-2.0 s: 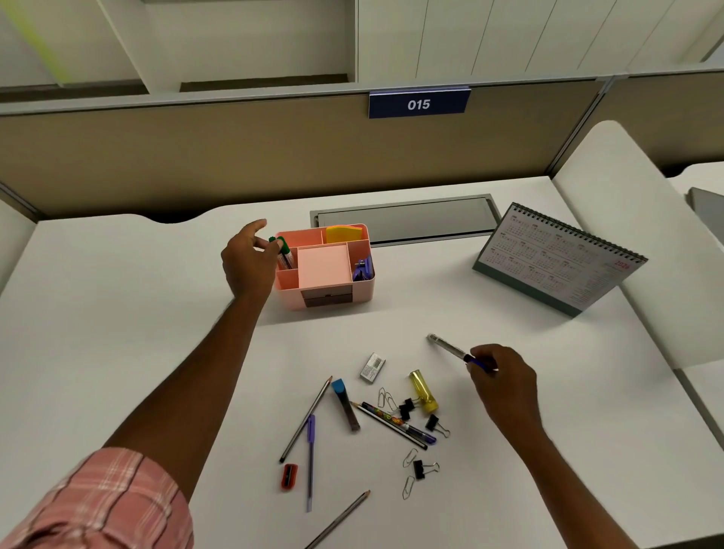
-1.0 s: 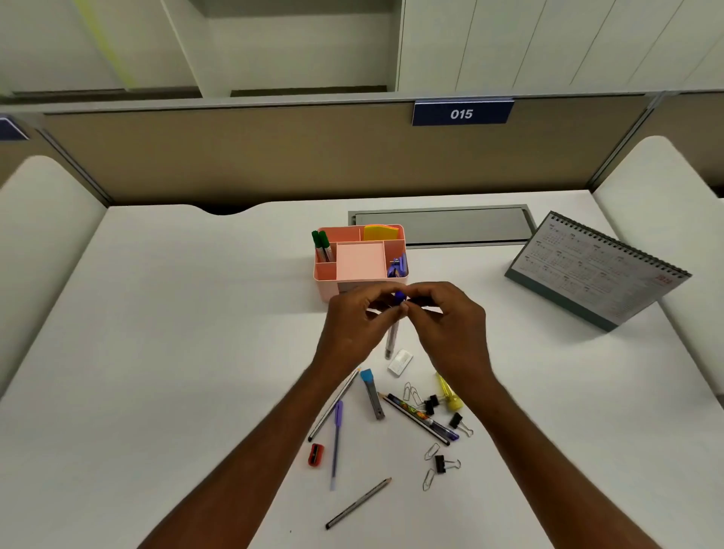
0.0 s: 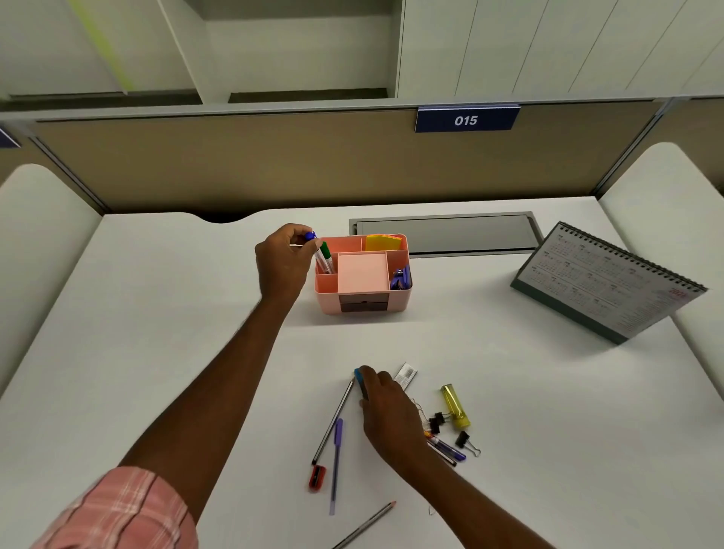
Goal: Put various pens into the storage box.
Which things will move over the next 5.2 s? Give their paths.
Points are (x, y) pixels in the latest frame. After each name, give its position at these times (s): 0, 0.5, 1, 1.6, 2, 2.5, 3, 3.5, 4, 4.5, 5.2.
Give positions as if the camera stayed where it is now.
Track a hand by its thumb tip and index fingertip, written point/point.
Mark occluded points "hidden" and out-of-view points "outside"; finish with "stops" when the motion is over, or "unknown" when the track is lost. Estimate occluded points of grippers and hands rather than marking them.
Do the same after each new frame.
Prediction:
slim gray case with light blue cap: (362, 385) (359, 372) (364, 378) (379, 317) (357, 222) (355, 231) (357, 237) stops
white eraser: (405, 377) (405, 377) (405, 377) (405, 377) (405, 377) (405, 377) (405, 377) (405, 377) (405, 377) (403, 375) (401, 344)
left hand: (315, 240)/(306, 235) (321, 250)/(312, 246) (325, 247)/(307, 242) (337, 245)/(335, 245) (350, 212)/(351, 212) (341, 202)/(353, 234) (345, 197)/(359, 237) (354, 194)/(358, 245) (361, 201)/(357, 245) (384, 239)/(389, 252) (398, 337)/(401, 339)
right hand: (363, 399)/(361, 370) (357, 382)/(358, 356) (357, 380)/(366, 367) (370, 322)/(383, 295) (356, 230)/(354, 208) (358, 243)/(352, 226) (355, 248)/(351, 232) (377, 245)/(366, 227) (409, 304)/(407, 288) (395, 393)/(409, 371) (392, 363)/(402, 328)

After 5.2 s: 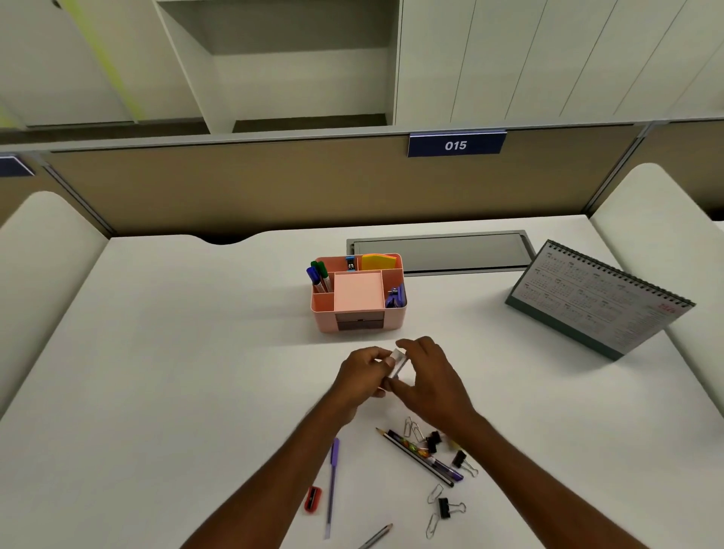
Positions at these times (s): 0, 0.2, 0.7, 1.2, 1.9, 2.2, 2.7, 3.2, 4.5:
white eraser: (396, 362) (385, 343) (363, 263) hidden hidden hidden hidden hidden hidden
gray striped pencil: (330, 440) (330, 440) (330, 440) (330, 440) (330, 440) (330, 440) (330, 440) (330, 440) (309, 347)
gray striped pencil: (372, 540) (372, 540) (372, 540) (372, 540) (372, 540) (372, 540) (372, 540) (372, 540) outside
left hand: (392, 355)/(395, 356) (378, 334)/(387, 336) (347, 303)/(358, 308) (361, 305)/(371, 314) (368, 319)/(376, 328) (360, 326)/(369, 332) (350, 341)/(360, 343) (330, 394)/(336, 392) (310, 323)/(307, 312)
right hand: (387, 381)/(396, 346) (390, 348)/(385, 329) (364, 264)/(365, 256) (332, 260)/(331, 253) (350, 267)/(337, 264) (357, 267)/(334, 262) (374, 273)/(348, 259) (395, 338)/(381, 318) outside

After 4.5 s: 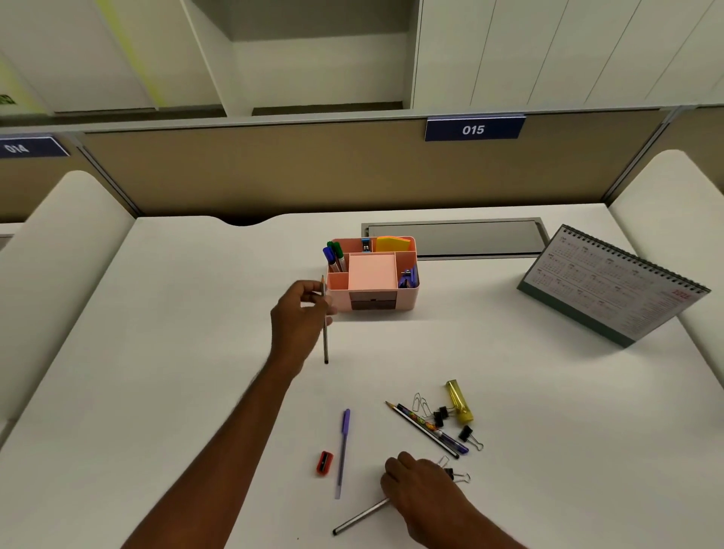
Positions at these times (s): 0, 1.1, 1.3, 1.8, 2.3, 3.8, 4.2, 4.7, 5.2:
gray striped pencil: (325, 320) (329, 273) stops
gray striped pencil: (366, 514) (394, 490) (389, 473) (398, 420) (393, 422) (331, 270) (326, 261) (331, 276) (331, 272)
black and silver pencil: (422, 430) (422, 430) (422, 430) (422, 430) (422, 430) (402, 424) (412, 415) (405, 413) (409, 407)
left hand: (326, 298)/(324, 288) (323, 263)/(315, 259) (324, 263)/(315, 261) (319, 265)/(308, 262) (411, 419)/(417, 397) (316, 258)/(317, 259) (302, 247)/(304, 252) (327, 263)/(319, 270) (326, 264)/(316, 268)
right hand: (423, 539)/(406, 516) (406, 482)/(404, 478) (398, 469)/(396, 463) (412, 417)/(408, 410) (419, 404)/(418, 403) (422, 447)/(421, 442) (417, 424)/(420, 426) (402, 413)/(402, 412) (409, 414)/(411, 411)

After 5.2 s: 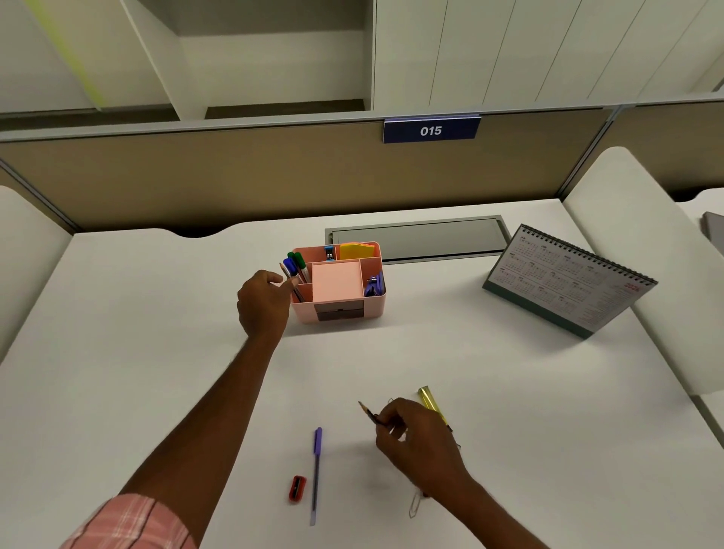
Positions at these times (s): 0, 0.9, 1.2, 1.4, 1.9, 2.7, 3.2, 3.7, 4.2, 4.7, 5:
black and silver pencil: (380, 423) (381, 411) (326, 367) (289, 316) (292, 283) (292, 289) (296, 285) stops
purple ballpoint pen: (316, 475) (316, 475) (316, 475) (316, 475) (332, 438) (334, 436) (342, 442) (394, 421) (399, 412) (363, 317) (354, 268)
left hand: (286, 277)/(276, 282) (372, 389)/(372, 384) (305, 337)/(303, 331) (268, 295)/(263, 291) (269, 262)/(263, 264) (281, 278)/(278, 281) (286, 276)/(270, 280) (362, 364)/(363, 365) (389, 380)/(389, 378) (352, 298)/(348, 290) (338, 251)/(338, 244)
right hand: (380, 431)/(383, 427) (382, 414)/(385, 412) (349, 457)/(348, 426) (324, 475)/(312, 444) (348, 465)/(335, 433) (354, 462)/(340, 431) (353, 451)/(349, 439) (391, 410)/(390, 401) (396, 403)/(396, 400) (425, 439)/(417, 427) (435, 453)/(424, 437)

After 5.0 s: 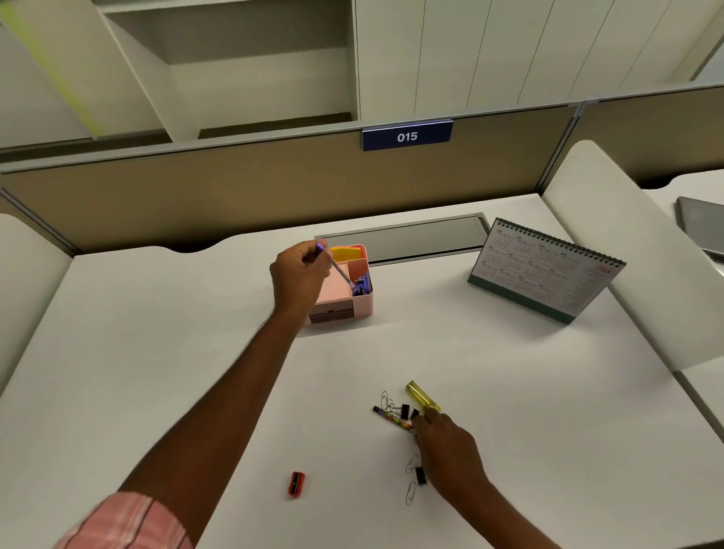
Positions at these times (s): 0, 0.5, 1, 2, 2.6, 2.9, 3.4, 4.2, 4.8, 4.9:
purple ballpoint pen: (337, 267) (348, 254) (350, 264) stops
multicolored pen with blue cap: (406, 426) (403, 416) (394, 389) (396, 390) (408, 390) (402, 383) (354, 278) (351, 267) stops
left hand: (323, 253)/(322, 246) (342, 239)/(338, 235) (347, 245)/(342, 238) (346, 249)/(335, 241) (424, 387)/(425, 369) (414, 364)/(412, 355) (348, 272)/(339, 265) (346, 248)/(335, 250) stops
right hand: (427, 441)/(417, 427) (416, 428)/(409, 419) (400, 404)/(397, 399) (402, 402)/(400, 394) (418, 395)/(422, 383) (414, 384)/(425, 366) (437, 402)/(435, 387) (440, 401)/(437, 391) (445, 397)/(437, 389) (452, 393)/(442, 386)

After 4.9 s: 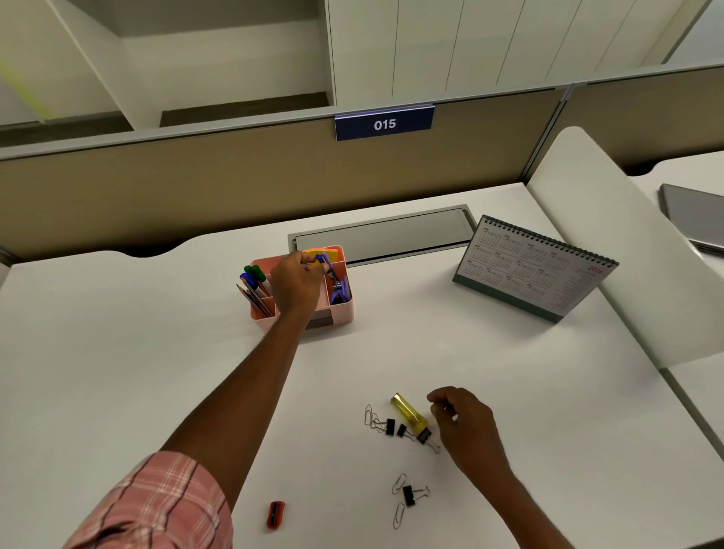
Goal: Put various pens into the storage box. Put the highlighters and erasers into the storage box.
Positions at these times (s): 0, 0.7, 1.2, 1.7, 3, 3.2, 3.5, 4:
yellow glue stick: (408, 412) (409, 418) (382, 398) (300, 342) (277, 290) stops
red pencil sharpener: (275, 515) (275, 515) (275, 515) (275, 515) hidden hidden hidden (297, 401)
left hand: (321, 258)/(311, 258) (363, 354)/(366, 353) (365, 372)/(364, 366) (288, 319)/(277, 303) (292, 493)/(269, 472) (290, 496)/(272, 478) (287, 493)/(278, 480) (285, 385)/(275, 367)
right hand: (439, 408)/(429, 401) (412, 430)/(418, 414) (388, 408)/(391, 391) (297, 341)/(303, 324) (283, 301)/(283, 284) (281, 301)/(285, 281) (282, 332)/(281, 320) (297, 391)/(282, 382)

